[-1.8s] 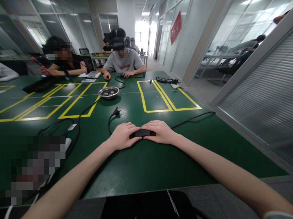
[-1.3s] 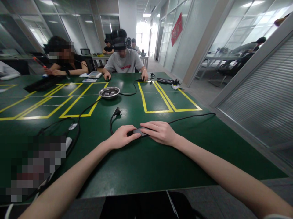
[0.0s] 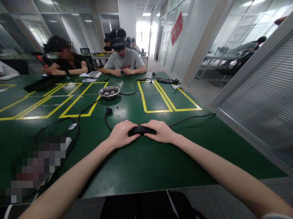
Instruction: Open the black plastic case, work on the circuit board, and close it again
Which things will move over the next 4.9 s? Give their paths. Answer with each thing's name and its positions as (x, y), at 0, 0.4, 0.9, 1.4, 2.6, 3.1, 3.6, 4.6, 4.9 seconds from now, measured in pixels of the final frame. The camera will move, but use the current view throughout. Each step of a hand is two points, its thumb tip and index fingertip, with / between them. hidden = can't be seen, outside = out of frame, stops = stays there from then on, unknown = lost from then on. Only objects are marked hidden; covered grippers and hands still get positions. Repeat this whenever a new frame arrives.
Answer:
black plastic case with power cord: (141, 131) (142, 131) (143, 128) (185, 99) (188, 107) (186, 107) (184, 108) (178, 109) (144, 131)
black plastic case lid: (141, 129) (142, 128) (143, 126) (185, 97) (189, 104) hidden hidden hidden (141, 126)
small green circuit board: hidden hidden hidden hidden (185, 108) (185, 108) hidden hidden (143, 139)
left hand: (139, 134)/(138, 129) (138, 135)/(138, 128) (138, 133)/(141, 122) (137, 132)/(140, 127) (138, 133)/(140, 132) (138, 133)/(140, 133) (138, 134)/(140, 133) (138, 134)/(140, 134) (137, 131)/(139, 131)
right hand: (144, 134)/(140, 127) (144, 135)/(139, 125) (144, 132)/(139, 124) (183, 102)/(186, 97) (187, 105)/(193, 102) (190, 104)/(191, 104) unknown

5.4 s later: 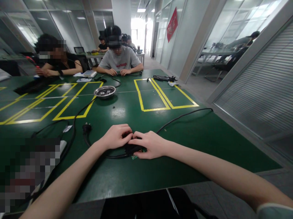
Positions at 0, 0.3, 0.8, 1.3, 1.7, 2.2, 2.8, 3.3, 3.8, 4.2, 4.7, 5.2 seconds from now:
black plastic case with power cord: (132, 147) (133, 146) (133, 138) (136, 138) (135, 140) (134, 140) (137, 144) stops
black plastic case lid: (136, 127) (134, 128) (131, 130) (135, 131) (135, 133) (134, 133) (136, 132) (135, 132) (136, 132) stops
small green circuit board: (135, 156) (136, 154) (139, 146) (137, 141) (136, 145) (135, 143) stops
left hand: (132, 134)/(131, 138) (131, 135)/(129, 136) (129, 126)/(125, 129) (133, 130)/(132, 131) (132, 130)/(131, 131) (130, 127)/(129, 130) (133, 126)/(130, 131) (135, 131)/(132, 130) (137, 132)/(135, 131) (136, 130)/(135, 130) stops
right hand: (134, 155)/(130, 145) (135, 153)/(130, 142) (138, 140)/(140, 136) (144, 137)/(143, 139) (143, 142)/(141, 144) (138, 147)/(141, 144) (144, 134)/(142, 136) (142, 136)/(143, 139) (142, 136)/(147, 138) (141, 136)/(150, 140) (140, 135)/(148, 139) (141, 132)/(144, 131)

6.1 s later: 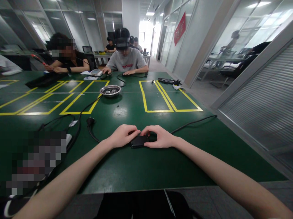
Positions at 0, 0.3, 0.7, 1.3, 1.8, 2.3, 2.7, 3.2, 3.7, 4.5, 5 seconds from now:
black plastic case with power cord: (139, 145) (139, 145) (139, 145) (139, 145) (140, 140) (141, 135) (141, 135) (140, 135) (139, 134) (139, 131) (155, 117)
black plastic case lid: (140, 141) (139, 140) (139, 140) (141, 141) (139, 137) (141, 133) (141, 132) (140, 132) (139, 132) (139, 129) (155, 115)
left hand: (139, 131)/(134, 138) (140, 132)/(132, 139) (138, 127)/(132, 138) (140, 133)/(132, 140) (143, 144)/(133, 142) (142, 142)/(133, 135) (139, 139)/(132, 136) (140, 138)/(133, 135) (140, 138)/(136, 134) (139, 136)/(133, 133) (140, 131)/(143, 122)
right hand: (144, 146)/(141, 138) (143, 147)/(140, 138) (141, 146)/(138, 138) (141, 149)/(141, 141) (141, 145)/(145, 139) (142, 141)/(146, 135) (143, 139)/(145, 134) (143, 138)/(145, 134) (142, 137)/(142, 132) (144, 135)/(140, 128) (152, 121)/(148, 110)

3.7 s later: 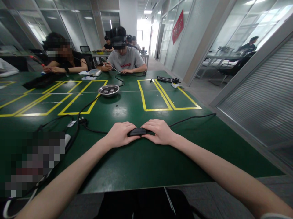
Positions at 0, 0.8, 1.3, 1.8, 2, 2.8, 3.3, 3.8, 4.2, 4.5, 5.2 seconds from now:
black plastic case with power cord: (138, 133) (137, 131) (153, 116) (183, 105) (182, 106) (187, 106) (188, 106) (188, 107) (188, 107) (187, 107) (143, 143)
black plastic case lid: (138, 131) (138, 128) (153, 114) (183, 103) (182, 104) (188, 104) (190, 103) hidden hidden hidden hidden
left hand: (140, 137)/(135, 133) (139, 135)/(132, 133) (139, 131)/(142, 122) (140, 138)/(143, 134) stops
right hand: (141, 136)/(141, 132) (143, 134)/(139, 127) (151, 120)/(147, 109) (180, 104)/(183, 99) (179, 106)/(180, 100) (183, 106)/(186, 103) (195, 103)/(193, 102) (183, 106)/(187, 107) (184, 105)/(189, 101) (188, 107)/(192, 104) (145, 140)/(141, 132)

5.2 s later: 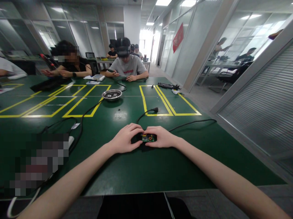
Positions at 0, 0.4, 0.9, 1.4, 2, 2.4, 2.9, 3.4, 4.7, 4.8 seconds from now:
small green circuit board: (148, 137) (145, 137) (143, 138) (143, 137) (143, 136) (142, 135) (142, 133) (142, 140) stops
left hand: (141, 142)/(144, 134) (137, 139)/(141, 136) (133, 140)/(137, 140) (137, 136)/(136, 137) (136, 135)/(136, 136) (136, 135)/(136, 136) (136, 130)/(135, 132) (136, 130)/(129, 138) (137, 133)/(131, 139) (137, 133)/(131, 139)
right hand: (146, 145)/(142, 136) (148, 141)/(144, 134) (148, 143)/(145, 135) (146, 143)/(143, 133) (139, 148)/(143, 132) (139, 145)/(144, 131) (144, 128)/(145, 126) (149, 134)/(154, 138) (145, 135)/(148, 137) (145, 135)/(147, 136)

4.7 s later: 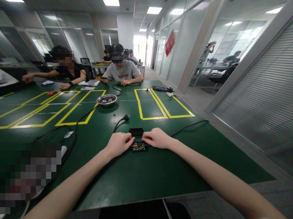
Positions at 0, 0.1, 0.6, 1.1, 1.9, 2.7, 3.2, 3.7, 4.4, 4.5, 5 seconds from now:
black plastic case with power cord: (140, 148) (139, 148) (140, 149) (139, 145) (139, 145) (139, 145) (138, 144) (138, 143) (138, 140) (136, 139) (137, 137)
black plastic case lid: (136, 131) (136, 131) (136, 131) (136, 132) (138, 140) (138, 141) (137, 141) (138, 140) (138, 137) (136, 136) (138, 134)
left hand: (133, 137)/(127, 145) (133, 137)/(127, 145) (135, 138)/(129, 145) (135, 139)/(134, 126) (137, 149)/(134, 141) (136, 148)/(136, 142) (135, 146)/(136, 140) (139, 145)/(133, 143) (134, 135)/(135, 138) (136, 137)/(135, 141) (136, 140)/(134, 135)
right hand: (141, 140)/(144, 141) (142, 139)/(143, 140) (141, 138)/(139, 136) (140, 135)/(136, 127) (141, 143)/(140, 139) (142, 150)/(135, 141) (141, 145)/(135, 139) (138, 148)/(138, 141) (143, 138)/(135, 135) (144, 137)/(135, 135) (140, 140)/(139, 134)

